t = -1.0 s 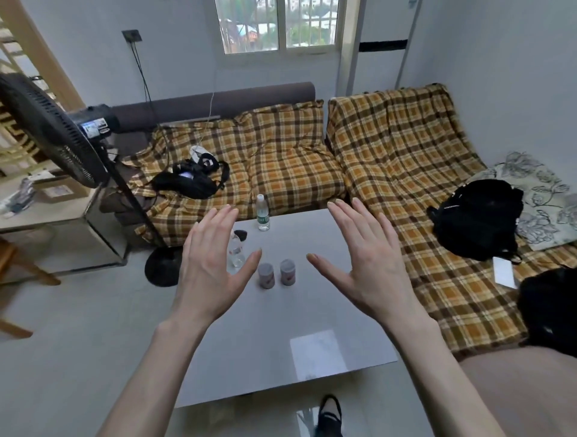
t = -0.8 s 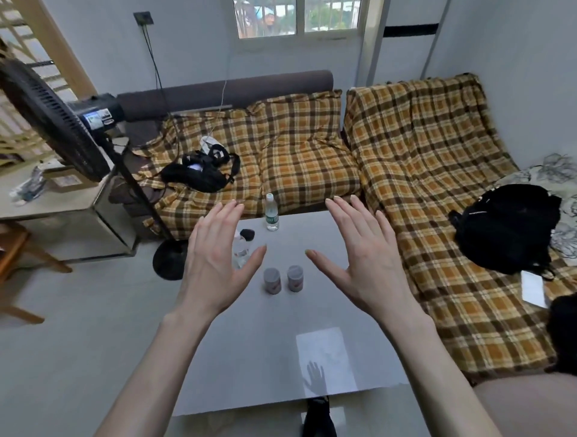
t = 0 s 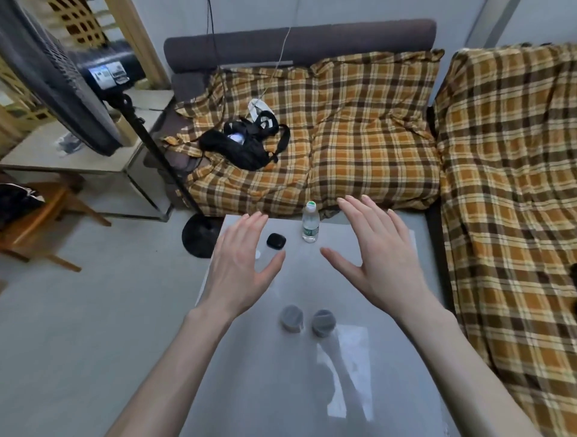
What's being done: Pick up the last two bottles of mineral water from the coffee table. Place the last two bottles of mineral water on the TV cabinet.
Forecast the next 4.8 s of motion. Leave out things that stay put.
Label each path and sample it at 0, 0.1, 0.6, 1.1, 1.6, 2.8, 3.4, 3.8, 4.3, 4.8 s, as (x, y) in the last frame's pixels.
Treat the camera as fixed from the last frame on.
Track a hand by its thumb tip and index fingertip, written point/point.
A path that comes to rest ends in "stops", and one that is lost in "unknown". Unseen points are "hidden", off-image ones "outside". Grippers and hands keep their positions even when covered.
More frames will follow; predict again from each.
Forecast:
clear water bottle with white cap and red-white label: (257, 257) (257, 257) (257, 257) (265, 269) (263, 277) outside outside hidden hidden hidden
water bottle with green label and green-white cap: (310, 223) (310, 223) (310, 223) (309, 224) (313, 241) outside outside hidden hidden hidden
left hand: (280, 250)/(262, 215) (278, 249)/(262, 219) (260, 256)/(250, 238) (263, 257)/(255, 252) (258, 267)/(254, 261) outside unknown
right hand: (327, 246)/(343, 201) (323, 242)/(337, 204) (303, 228)/(308, 204) (306, 218)/(304, 200) (313, 232)/(313, 224) outside unknown

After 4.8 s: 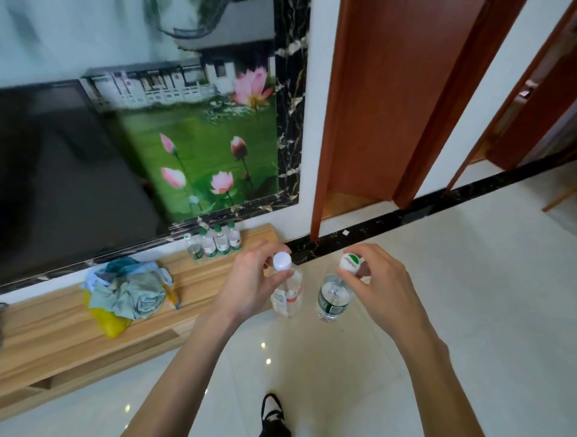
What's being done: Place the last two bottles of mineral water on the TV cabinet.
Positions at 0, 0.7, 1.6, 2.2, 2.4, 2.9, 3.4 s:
clear water bottle with white cap and red-white label: (286, 287) (256, 196) (246, 203) (246, 219) stops
water bottle with green label and green-white cap: (336, 290) (280, 185) (262, 196) (256, 214) stops
left hand: (292, 272)/(290, 256) (258, 189)/(255, 180) (248, 205)/(246, 198) (247, 222)/(245, 215) stops
right hand: (338, 274)/(343, 256) (280, 176)/(281, 169) (264, 197)/(263, 191) (257, 215)/(256, 211) (256, 218)/(256, 213) stops

